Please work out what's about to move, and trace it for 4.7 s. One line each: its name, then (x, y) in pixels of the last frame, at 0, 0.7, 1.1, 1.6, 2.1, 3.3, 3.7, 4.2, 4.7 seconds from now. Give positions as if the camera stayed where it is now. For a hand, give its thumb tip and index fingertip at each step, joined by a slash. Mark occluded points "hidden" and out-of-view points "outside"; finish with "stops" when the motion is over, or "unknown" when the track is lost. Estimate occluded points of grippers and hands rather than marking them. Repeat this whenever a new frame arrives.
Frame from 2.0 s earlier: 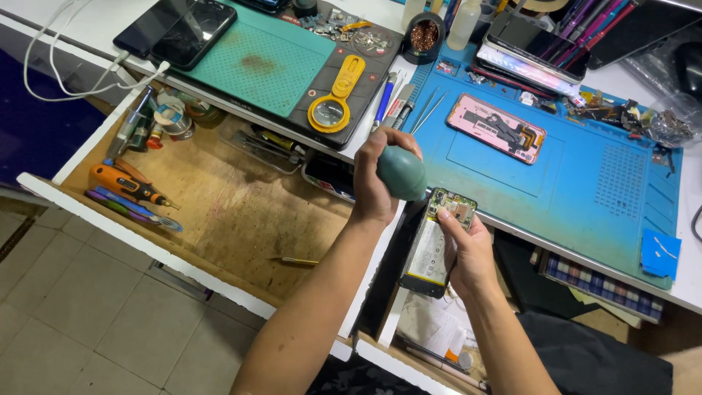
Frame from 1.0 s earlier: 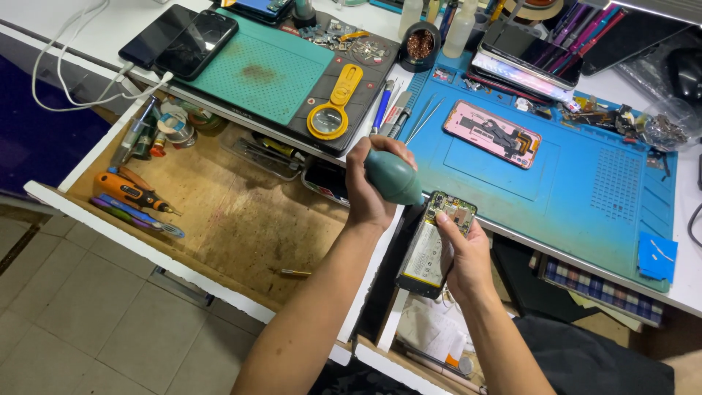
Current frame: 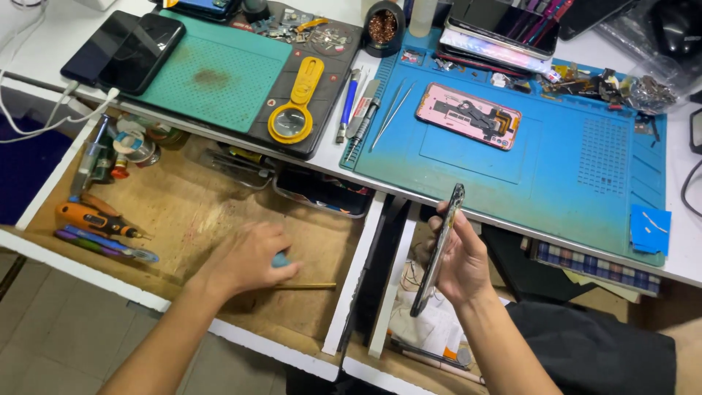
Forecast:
green rubber air blower: (279, 260) (229, 274) stops
opened black smartphone with exposed internals: (438, 250) (445, 249) (448, 243) (448, 233) stops
thin gold-handled craft knife: (296, 286) (298, 281) (225, 206) (376, 193) (387, 211) (383, 208) (383, 207) stops
left hand: (297, 265)/(279, 253) (292, 288)/(286, 284) (253, 219)/(250, 223) (415, 199)/(417, 185) (414, 218)/(417, 210) (410, 216)/(414, 210) (410, 217)/(411, 212) (407, 211)/(408, 207) (406, 210)/(406, 207)
right hand: (457, 214)/(442, 209) (464, 213)/(449, 206) (469, 209)/(455, 204) (474, 205)/(461, 200) (467, 206)/(457, 205) stops

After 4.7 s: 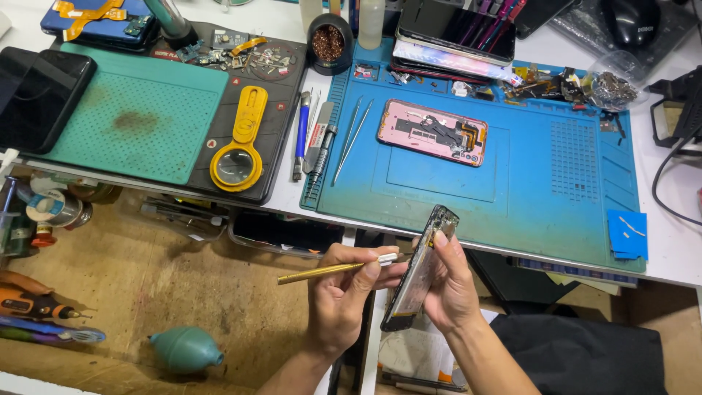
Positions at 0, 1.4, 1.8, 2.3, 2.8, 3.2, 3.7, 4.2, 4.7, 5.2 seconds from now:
thin gold-handled craft knife: (344, 268) (344, 279) (349, 280) (333, 283) (366, 301) (373, 305) (374, 304) (377, 310) (369, 302) (369, 298)
left hand: (375, 267)/(375, 261) (375, 275)/(378, 267) (381, 276)/(384, 270) (373, 272)/(371, 260) (397, 285)/(403, 278) (399, 287)/(413, 283) (399, 286)/(414, 282) (401, 292)/(418, 286) (401, 285)/(405, 270) (399, 281)/(395, 267)

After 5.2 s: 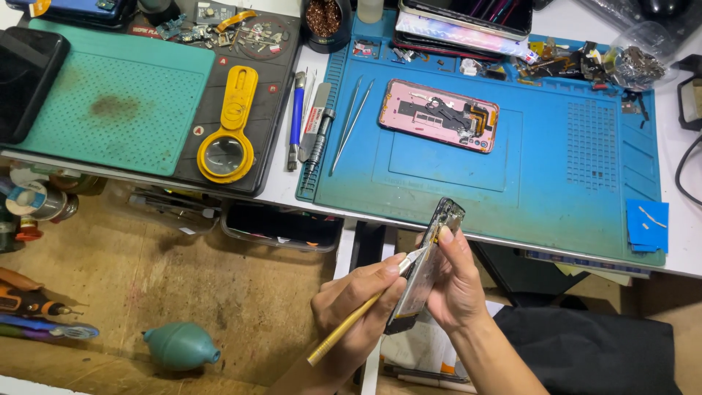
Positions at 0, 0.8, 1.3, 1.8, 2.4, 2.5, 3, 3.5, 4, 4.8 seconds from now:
thin gold-handled craft knife: (369, 304) (370, 316) (370, 313) (372, 323) (367, 320) (370, 322) (370, 324) (368, 325) (370, 328) (374, 328)
left hand: (402, 284)/(397, 270) (397, 293)/(396, 281) (398, 284)/(396, 279) (404, 292)/(392, 289) stops

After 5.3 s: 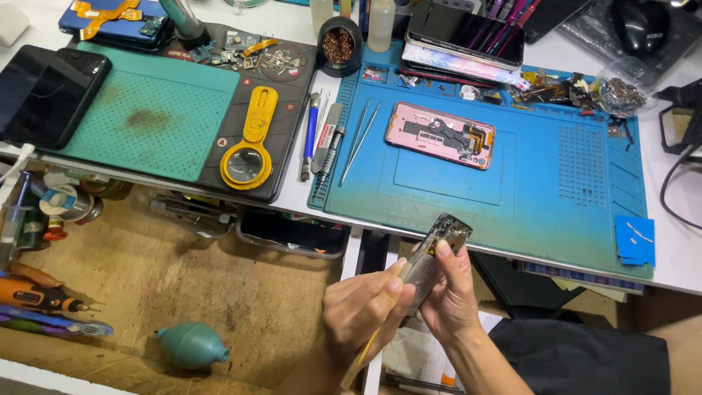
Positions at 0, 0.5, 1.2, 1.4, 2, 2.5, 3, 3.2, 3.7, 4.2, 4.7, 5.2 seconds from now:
opened black smartphone with exposed internals: (429, 273) (428, 272) (419, 276) (416, 278) (422, 276) (422, 275) (424, 275) (422, 277) (418, 280) (416, 282) (419, 274) (421, 263)
thin gold-handled craft knife: (383, 324) (386, 312) (375, 297) (369, 299) (373, 307) (371, 311) (375, 317) (371, 313) (370, 309) (366, 305) (364, 298) (365, 279)
left hand: (411, 292)/(400, 283) (415, 283)/(403, 276) (400, 275)/(389, 273) (398, 277)/(385, 272) (403, 281)/(390, 277) (400, 285)/(388, 280) (406, 288)/(392, 281) (400, 287)/(387, 284) (399, 286)/(387, 279) (397, 285)/(387, 278) (392, 273)/(382, 271) (398, 263)/(395, 246)

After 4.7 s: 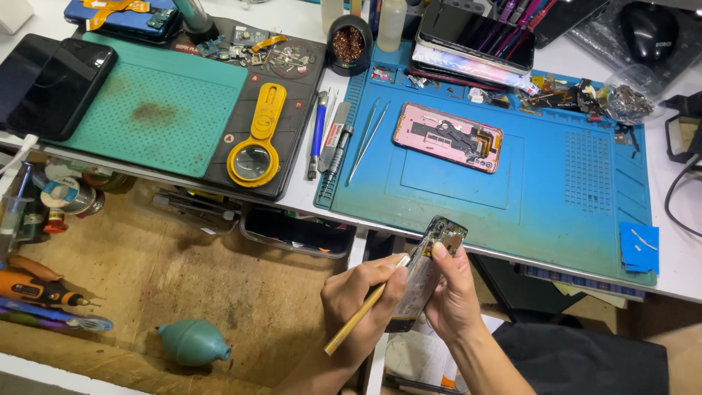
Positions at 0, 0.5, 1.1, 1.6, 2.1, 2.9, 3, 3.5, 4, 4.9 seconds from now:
opened black smartphone with exposed internals: (426, 275) (427, 265) (439, 266) stops
thin gold-handled craft knife: (374, 298) (374, 279) (393, 281) stops
left hand: (403, 274)/(392, 272) (408, 264)/(405, 247) (422, 261)/(418, 254) (424, 254)/(419, 249) (423, 255)/(417, 250) (423, 256)/(420, 249) (422, 257)/(420, 250) stops
right hand: (435, 245)/(434, 239) (444, 242)/(436, 240) (454, 245)/(441, 247) (451, 249)/(445, 247) (451, 248)/(444, 248) stops

